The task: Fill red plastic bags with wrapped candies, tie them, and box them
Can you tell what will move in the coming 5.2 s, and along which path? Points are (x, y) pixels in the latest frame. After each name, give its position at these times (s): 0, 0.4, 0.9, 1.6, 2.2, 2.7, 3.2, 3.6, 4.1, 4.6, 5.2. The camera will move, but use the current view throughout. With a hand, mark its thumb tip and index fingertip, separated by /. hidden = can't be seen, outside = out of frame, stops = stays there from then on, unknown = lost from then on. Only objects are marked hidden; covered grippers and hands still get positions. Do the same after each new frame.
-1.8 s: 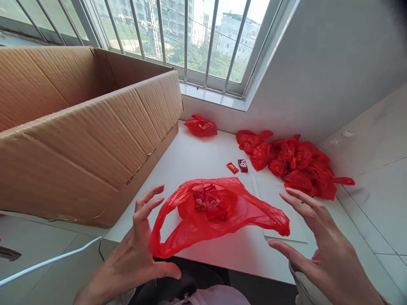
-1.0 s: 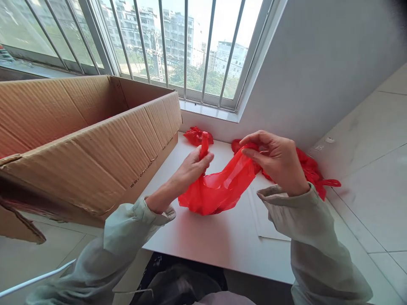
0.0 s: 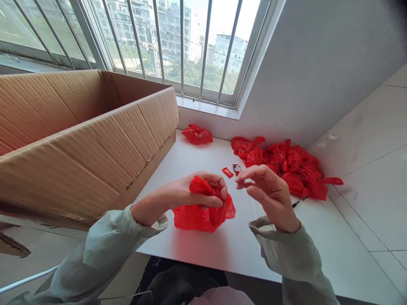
red plastic bag of candies: (203, 210) (209, 218) (208, 213) (207, 218) (209, 211) (206, 222) (205, 221) (201, 221) (202, 220) (199, 220) (197, 215)
left hand: (225, 207)/(225, 203) (213, 186)/(214, 196) (191, 204)/(189, 207) (178, 206)/(182, 226) (173, 216)/(177, 220) (193, 218)/(201, 214) (197, 216)/(205, 201) (206, 228)/(218, 220) (201, 208)/(205, 197) (207, 214)/(210, 218) (203, 210)/(203, 209)
right hand: (241, 193)/(232, 184) (216, 192)/(204, 182) (237, 191)/(229, 193) (237, 189)/(235, 198) (240, 188)/(236, 183) (211, 201)/(199, 196) (210, 193)/(200, 193) (199, 198)/(193, 199) (215, 200)/(211, 204) (196, 227)/(194, 196) (208, 220)/(207, 229)

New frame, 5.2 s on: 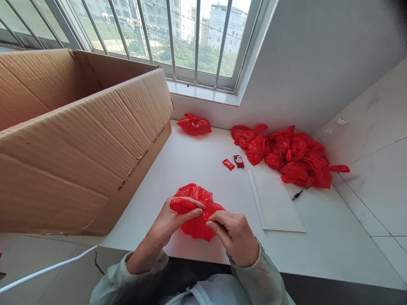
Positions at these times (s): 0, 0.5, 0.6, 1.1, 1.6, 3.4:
red plastic bag of candies: (197, 213) (203, 220) (204, 219) (197, 217) (184, 220) (183, 221)
left hand: (204, 210)/(204, 208) (196, 217)/(203, 225) (198, 213)/(204, 222) (190, 204)/(197, 203) (179, 205)/(177, 220) (27, 195)/outside
right hand: (210, 220)/(209, 230) (207, 204)/(196, 204) (207, 203)/(197, 201) (200, 201)/(192, 198) (200, 199)/(199, 205) (204, 207)/(198, 208)

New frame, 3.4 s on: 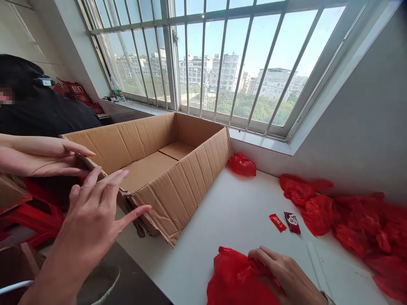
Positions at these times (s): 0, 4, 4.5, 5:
red plastic bag of candies: (238, 280) (158, 186) hidden hidden
crumpled red plastic bag with candies: (318, 214) (318, 214) (318, 214) (326, 198)
large open cardboard box: (162, 169) hidden (225, 165) (225, 165)
bright red wrapped candy: (278, 223) (278, 223) (275, 208) (294, 213)
dark red and white wrapped candy: (293, 222) (293, 222) (281, 205) (298, 210)
right hand: (259, 270)/(251, 268) (282, 179)/(272, 175) (277, 212)/(277, 202) (316, 205)/(320, 195)

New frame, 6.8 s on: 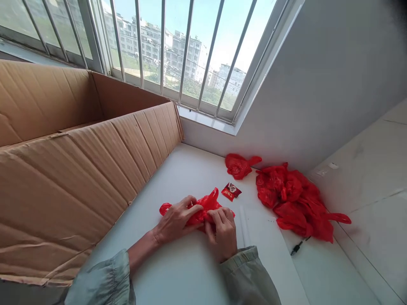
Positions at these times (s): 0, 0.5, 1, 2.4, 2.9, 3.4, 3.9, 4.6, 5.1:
crumpled red plastic bag with candies: (203, 212) (205, 210) (202, 209) (198, 211) (193, 215) (199, 207) (204, 213) (190, 214) (189, 215)
left hand: (203, 221)/(204, 211) (198, 211)/(199, 214) (185, 191)/(189, 199) (171, 181)/(172, 186) (178, 206)/(178, 184) (165, 200)/(165, 206) (166, 207)/(178, 221) unknown
right hand: (210, 219)/(206, 216) (213, 219)/(208, 219) (220, 224)/(215, 222) (228, 219)/(226, 219) (202, 215)/(193, 218) (211, 231)/(217, 227) (224, 232)/(225, 212) (231, 221)/(236, 232) (230, 236)/(221, 211)

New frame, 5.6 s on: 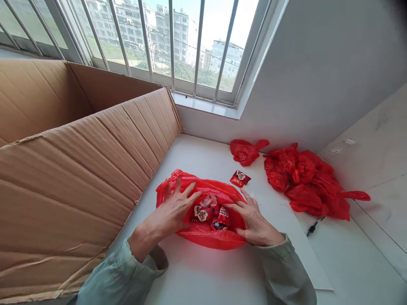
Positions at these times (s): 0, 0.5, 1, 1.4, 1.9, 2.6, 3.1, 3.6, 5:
crumpled red plastic bag with candies: (202, 212) (199, 217) (195, 219) (195, 216) (192, 218) (193, 214) (181, 215) stops
pen with black cap: (314, 226) (314, 226) (314, 226) (314, 226) (314, 226) (314, 226) (314, 226) (332, 237) (293, 212)
left hand: (191, 214)/(203, 199) (193, 227)/(193, 204) (199, 218)/(206, 210) (199, 203)/(196, 208) (204, 200)/(200, 207) (214, 209)/(220, 205) (231, 243)/(246, 244) unknown
right hand: (233, 232)/(220, 206) (236, 212)/(220, 199) (225, 211)/(218, 203) (224, 216)/(218, 206) (218, 213)/(219, 207) (249, 196)/(243, 190) (331, 226)/(316, 214) (340, 243)/(333, 242) (265, 206)/(268, 210)

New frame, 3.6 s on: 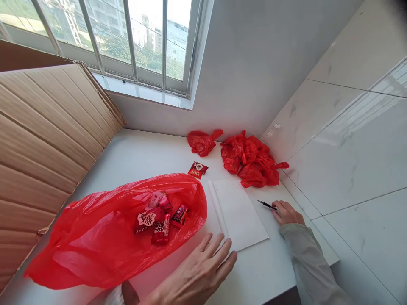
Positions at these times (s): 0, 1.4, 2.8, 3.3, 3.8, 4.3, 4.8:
pen with black cap: (268, 206) (239, 195) stops
right hand: (274, 208)/(271, 208) (219, 195)/(222, 198) (216, 200)/(220, 201) (219, 202)/(222, 205) stops

